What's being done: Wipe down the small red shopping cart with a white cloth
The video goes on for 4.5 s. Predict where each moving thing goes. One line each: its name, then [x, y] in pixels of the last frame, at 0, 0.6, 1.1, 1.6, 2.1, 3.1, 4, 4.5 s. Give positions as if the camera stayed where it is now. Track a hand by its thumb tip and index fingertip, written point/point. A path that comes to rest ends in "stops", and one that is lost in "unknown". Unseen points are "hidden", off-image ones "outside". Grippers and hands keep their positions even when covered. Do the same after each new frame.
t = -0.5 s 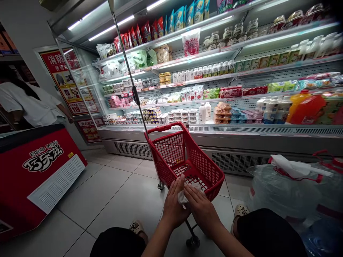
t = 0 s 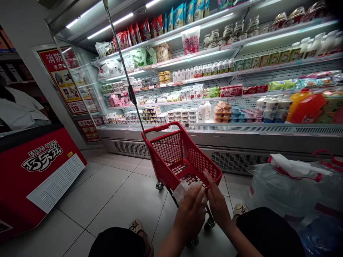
white cloth: [183, 191] [172, 171] [175, 175] [173, 173] [152, 155] [160, 161] [179, 175] [175, 174]
left hand: [202, 208]/[205, 190] [177, 182]/[180, 170] [187, 187]/[187, 173] [184, 187]/[183, 170] [160, 163]/[160, 153] [164, 171]/[164, 158] [186, 190]/[183, 172] [178, 183]/[177, 167]
right hand: [207, 189]/[206, 173] [209, 190]/[201, 185] [187, 201]/[192, 182] [193, 197]/[197, 177] [195, 199]/[196, 178] [201, 201]/[202, 179] [194, 200]/[197, 178] [193, 199]/[195, 178]

